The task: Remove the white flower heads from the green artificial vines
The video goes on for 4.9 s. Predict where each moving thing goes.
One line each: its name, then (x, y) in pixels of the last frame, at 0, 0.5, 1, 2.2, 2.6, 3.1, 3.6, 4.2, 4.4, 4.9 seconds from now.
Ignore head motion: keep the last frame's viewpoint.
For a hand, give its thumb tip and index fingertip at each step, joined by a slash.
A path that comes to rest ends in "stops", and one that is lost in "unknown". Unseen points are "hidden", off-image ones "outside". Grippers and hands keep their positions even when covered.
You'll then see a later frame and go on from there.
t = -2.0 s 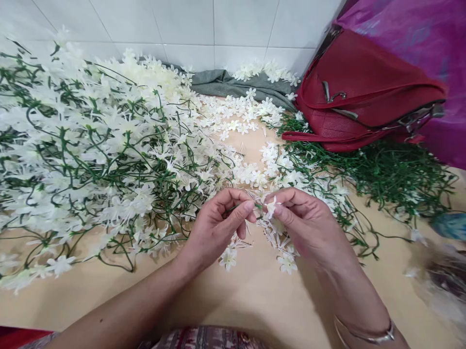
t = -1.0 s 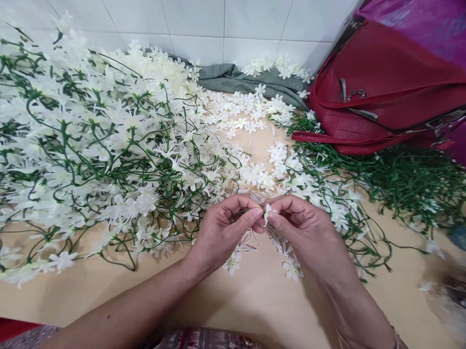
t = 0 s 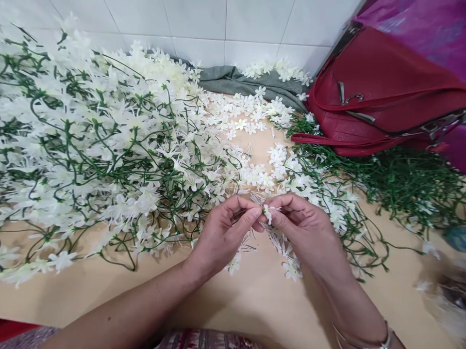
white flower head: (267, 213) (267, 189) hidden hidden hidden hidden hidden hidden hidden hidden
green vine stem piece: hidden hidden hidden (236, 181) (259, 199) (240, 190) (249, 201) (247, 198) (244, 193) (246, 193)
left hand: (263, 209)/(261, 220) (248, 199)/(247, 191) unknown
right hand: (265, 209)/(269, 213) (290, 199)/(292, 195) (263, 217)/(273, 221) (272, 206)/(270, 206) (271, 208)/(270, 212) (281, 199)/(274, 187) (276, 202)/(270, 202) (272, 199)/(265, 199) (266, 200)/(258, 199) (272, 198)/(265, 194)

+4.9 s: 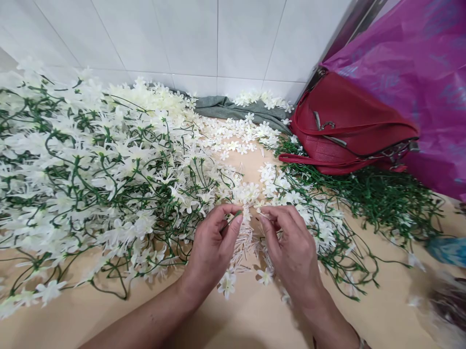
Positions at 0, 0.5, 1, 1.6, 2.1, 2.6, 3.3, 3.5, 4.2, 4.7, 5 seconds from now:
green vine stem piece: (238, 212) (232, 210) (235, 215) (233, 213) (240, 223) (244, 227) (243, 228) (246, 230) (253, 221) (259, 229) hidden
white flower head: hidden hidden (246, 217) (247, 220) (253, 221) (255, 223) (255, 224) (259, 225) (272, 224) (266, 228) (264, 230)
left hand: (241, 217)/(241, 214) (236, 212)/(247, 220) (247, 220)/(245, 224) (242, 215)/(240, 224) (250, 225)/(250, 231) (252, 228)/(254, 227) (250, 230)/(253, 229) (253, 232)/(256, 231) (250, 224)/(255, 227) (253, 232)/(260, 233) (253, 234)/(257, 239)
right hand: (263, 218)/(256, 213) (264, 218)/(258, 218) (260, 228)/(251, 220) (264, 229)/(263, 227) (262, 224)/(259, 225) (259, 225)/(258, 228) (262, 226)/(262, 231) (261, 227)/(263, 233) (272, 223)/(284, 225) (266, 229)/(280, 231) (263, 229)/(274, 230)

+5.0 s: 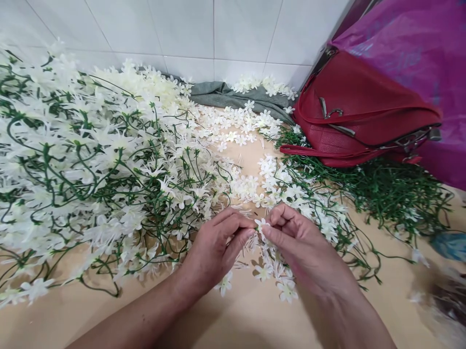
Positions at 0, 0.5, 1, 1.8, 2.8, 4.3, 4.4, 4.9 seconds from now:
white flower head: (262, 226) (255, 226) (257, 221) (255, 231) (220, 201) (206, 198) (209, 198) (230, 209)
white flower head: hidden hidden hidden hidden hidden (233, 207) (237, 208) (253, 213)
left hand: (251, 230)/(255, 235) (247, 226)/(247, 239) (246, 224)/(250, 231) (249, 232)/(252, 237) (230, 210)/(221, 215) (221, 206)/(228, 204) (224, 206)/(230, 204) (245, 220)/(247, 217)
right hand: (261, 225)/(274, 226) (254, 224)/(268, 227) (258, 219)/(264, 215) (254, 226)/(263, 233) (265, 211)/(266, 213) (227, 230)/(223, 239) (230, 228)/(227, 240) (256, 217)/(264, 222)

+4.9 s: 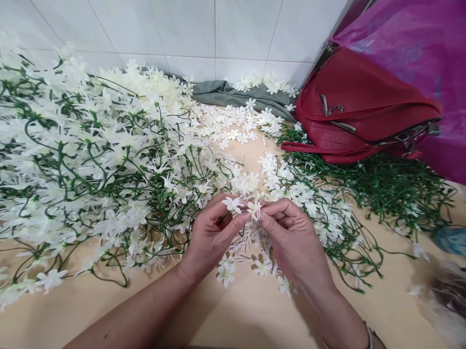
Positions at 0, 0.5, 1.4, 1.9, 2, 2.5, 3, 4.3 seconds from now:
white flower head: (232, 205) (225, 200) (232, 204) (235, 206) (236, 206) (207, 187) hidden hidden
white flower head: (254, 208) (249, 208) (254, 209) (256, 210) (256, 211) (272, 207) (270, 214) (266, 220)
left hand: (247, 215)/(249, 212) (239, 207)/(239, 211) (245, 212)/(241, 223) (249, 213)/(244, 220) (249, 214)/(246, 218) (221, 189)/(240, 198) (236, 199)/(246, 192) (252, 217)/(254, 219)
right hand: (258, 211)/(265, 216) (261, 213)/(263, 215) (255, 215)/(257, 224) (258, 213)/(260, 213) (259, 213)/(260, 206) (273, 204)/(276, 209) (272, 212)/(277, 213) (264, 219)/(263, 219)

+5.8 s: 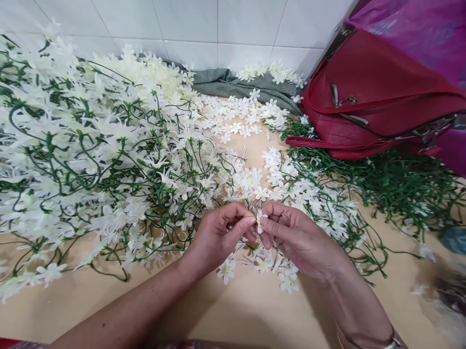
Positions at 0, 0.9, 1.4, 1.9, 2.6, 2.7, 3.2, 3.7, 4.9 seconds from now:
right hand: (258, 218)/(266, 229) (271, 213)/(268, 209) (263, 244)/(266, 257) (236, 275)/(231, 271) (262, 196)/(250, 195) (268, 190)/(259, 192) (299, 182)/(288, 177) (294, 189)/(281, 184) (275, 195)/(272, 195)

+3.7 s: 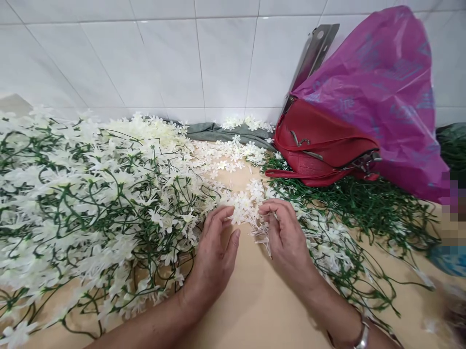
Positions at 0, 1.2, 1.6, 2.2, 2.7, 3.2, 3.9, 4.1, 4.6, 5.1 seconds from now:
white flower head: hidden (236, 219) (237, 224) (234, 218) (242, 225) (249, 225) (246, 226) (245, 226) (250, 227) (250, 229)
left hand: (234, 231)/(237, 211) (235, 225)/(236, 212) (237, 223)/(234, 221) (231, 219)/(231, 218) (235, 225)/(237, 224) (241, 232)/(246, 228) (241, 229)/(242, 228) (241, 226)/(240, 227) (244, 232)/(247, 231) (245, 234)/(250, 227)
right hand: (274, 217)/(260, 213) (258, 224)/(256, 224) (260, 222)/(258, 227) (252, 230)/(256, 228) (249, 232)/(254, 228) (247, 233)/(257, 222) (247, 232)/(258, 220) (249, 231)/(259, 219) (249, 229)/(251, 218) (252, 228)/(252, 231)

